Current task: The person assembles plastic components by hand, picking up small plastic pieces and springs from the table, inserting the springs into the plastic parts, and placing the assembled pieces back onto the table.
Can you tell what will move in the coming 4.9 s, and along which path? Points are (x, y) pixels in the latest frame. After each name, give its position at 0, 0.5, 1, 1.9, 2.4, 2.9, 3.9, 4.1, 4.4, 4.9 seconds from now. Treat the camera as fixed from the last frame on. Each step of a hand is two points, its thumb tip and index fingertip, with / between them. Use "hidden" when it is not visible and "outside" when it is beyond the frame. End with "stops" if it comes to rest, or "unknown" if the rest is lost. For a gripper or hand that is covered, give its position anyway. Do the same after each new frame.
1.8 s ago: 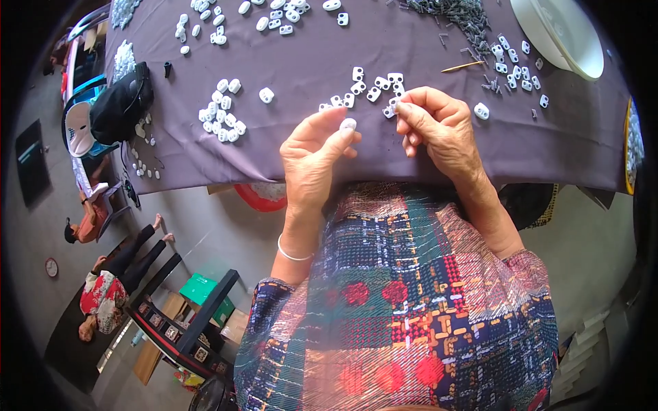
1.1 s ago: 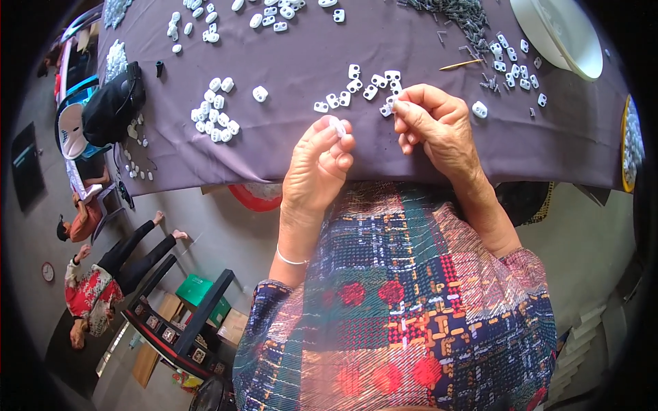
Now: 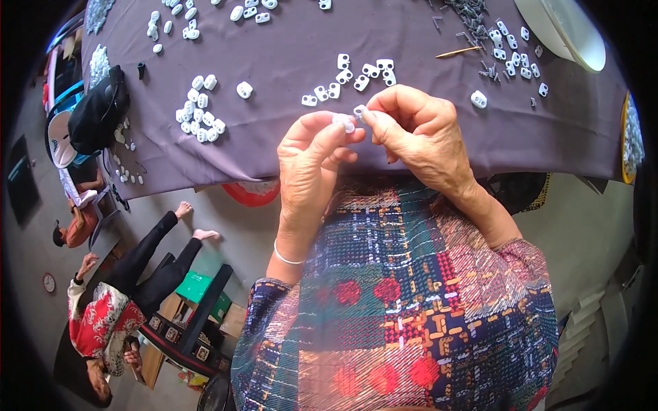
white oval plastic shell: (344, 123) (343, 124) (348, 127) (345, 125) (346, 117) (348, 114) (356, 117) hidden hidden hidden
white two-hole plastic insert: (361, 111) (357, 111) (356, 121) (353, 123) (352, 115) (349, 112) (358, 117) hidden hidden hidden
left hand: (334, 126)/(333, 116) (338, 126)/(335, 119) (342, 130)/(339, 122) (342, 130)/(341, 122) (345, 123)/(342, 116) (329, 114)/(335, 109) (343, 116)/(347, 113) (343, 117)/(348, 114) (280, 82)/(276, 76) (233, 50)/(217, 36)
right hand: (367, 113)/(367, 113) (366, 114)/(367, 115) (367, 120)/(367, 120) (362, 122)/(362, 125) (359, 115)/(359, 117) (355, 126)/(357, 104) (359, 130)/(364, 123) (360, 130)/(364, 124) (358, 113)/(351, 86) (392, 80)/(386, 66)

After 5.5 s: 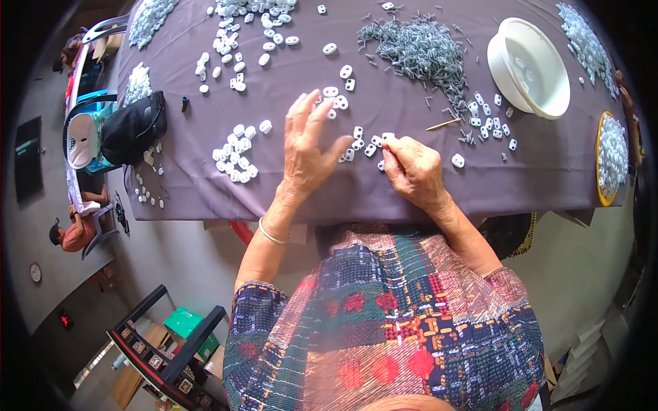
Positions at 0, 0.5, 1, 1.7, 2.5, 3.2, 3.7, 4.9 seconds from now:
white two-hole plastic insert: hidden hidden hidden hidden hidden (383, 148) (401, 160) (394, 158)
white oval plastic shell: hidden hidden hidden (351, 131) (336, 129) (330, 118) stops
left hand: (341, 133)/(332, 101) (364, 136)/(365, 128) (347, 137)/(345, 127) (323, 158)/(314, 145) (322, 156)/(314, 145) (321, 154)/(313, 145) (318, 154)/(312, 146) (314, 156)/(307, 147)
right hand: (389, 151)/(386, 142) (389, 154)/(386, 144) (425, 103)/(430, 100) (361, 133)/(361, 120) (338, 133)/(338, 118) (380, 154)/(379, 144) (400, 165)/(398, 156) (395, 162)/(395, 155)

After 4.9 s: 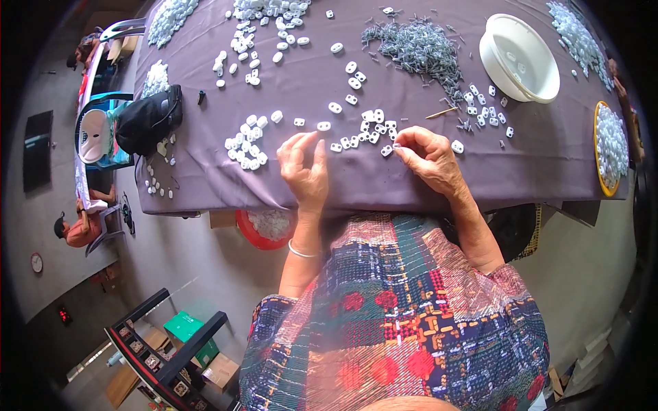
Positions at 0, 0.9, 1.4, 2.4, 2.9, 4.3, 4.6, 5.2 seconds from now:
white two-hole plastic insert: (396, 146) (399, 143) (398, 144) (395, 147) (398, 143) (395, 132) (397, 130) (400, 128)
left hand: (321, 146)/(314, 136) (326, 127)/(317, 122) (328, 134)/(321, 131) (375, 135)/(371, 129) (324, 140)/(319, 135) (323, 134)/(321, 133) stops
right hand: (397, 150)/(396, 143) (398, 147)/(396, 139) (398, 148)/(397, 138) (397, 151)/(395, 143) (399, 148)/(398, 139) (396, 134)/(395, 131) stops

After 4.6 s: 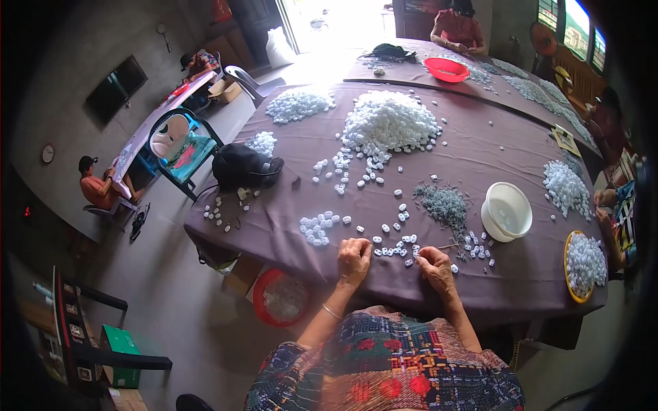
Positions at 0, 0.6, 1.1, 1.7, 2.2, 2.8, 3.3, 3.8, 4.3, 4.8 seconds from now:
white two-hole plastic insert: (360, 229) (360, 229) (360, 229) (360, 229) (359, 229) (363, 238) (379, 269) (384, 267) (388, 264) (391, 262)
left hand: (368, 246)/(367, 244) (368, 243)/(366, 242) (368, 248)/(366, 244) (345, 222)/(346, 217) (354, 233)/(351, 229) (358, 240)/(358, 237) (367, 272)/(371, 265) (382, 272)/(379, 265) (392, 273)/(392, 267) (364, 243)/(362, 236)

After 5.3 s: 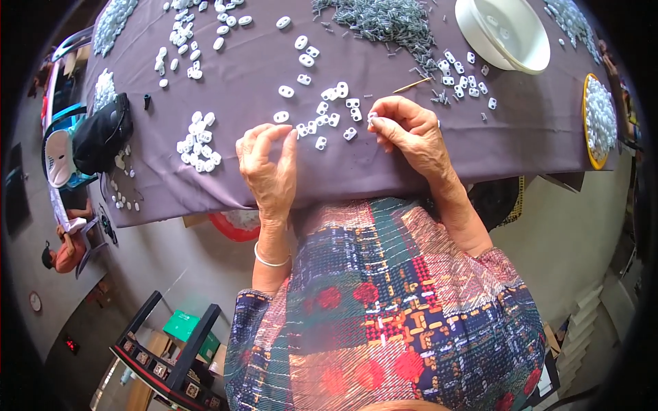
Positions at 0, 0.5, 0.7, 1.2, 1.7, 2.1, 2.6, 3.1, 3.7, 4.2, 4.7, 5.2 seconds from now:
white two-hole plastic insert: (372, 119) (376, 124) (380, 123) (377, 112) (360, 138) (352, 145) (357, 139) (355, 131) (360, 121) (361, 123) (364, 117) (348, 132)
left hand: (291, 136)/(286, 130) (320, 112)/(315, 104) (360, 99)/(357, 90) (344, 106)/(339, 100) (343, 149)/(336, 130) (342, 155)/(335, 137) (345, 150)/(341, 136) (348, 142)/(346, 133) (354, 132)/(348, 122) (355, 131)/(349, 122) (355, 127)/(350, 122) (344, 137)/(339, 128)
right hand: (375, 120)/(370, 114) (379, 125)/(376, 121) (382, 125)/(379, 121) (381, 113)/(375, 111) (366, 135)/(361, 136) (358, 144)/(353, 144) (359, 142)/(357, 144) (358, 133)/(358, 135) (364, 123)/(363, 124) (363, 123)/(363, 125) (366, 117)/(366, 119) (353, 129)/(355, 133)

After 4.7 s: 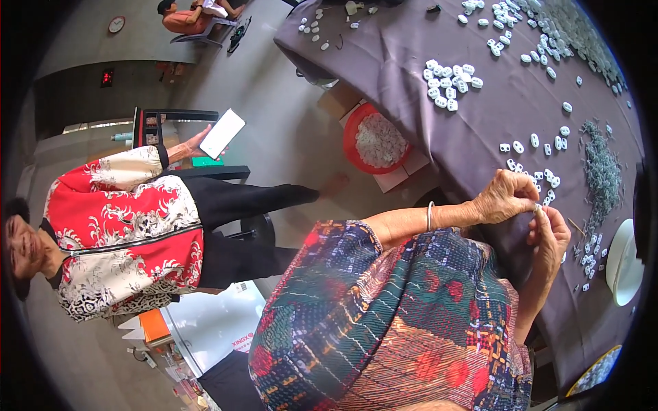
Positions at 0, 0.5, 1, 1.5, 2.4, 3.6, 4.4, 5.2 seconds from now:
white two-hole plastic insert: (539, 207) (527, 203) (528, 205) (525, 202) (529, 203) (530, 203) stops
left hand: (533, 206)/(533, 200) (524, 202)/(527, 194) (521, 200)/(523, 190) (520, 199)/(521, 190) (523, 200)/(523, 199) (523, 197)/(526, 196) (524, 203)/(524, 198) (513, 148)/(514, 140)
right hand: (540, 208)/(537, 209) (532, 206)/(528, 208) (533, 204)/(527, 206) (530, 202)/(524, 204) (533, 204)/(528, 203) stops

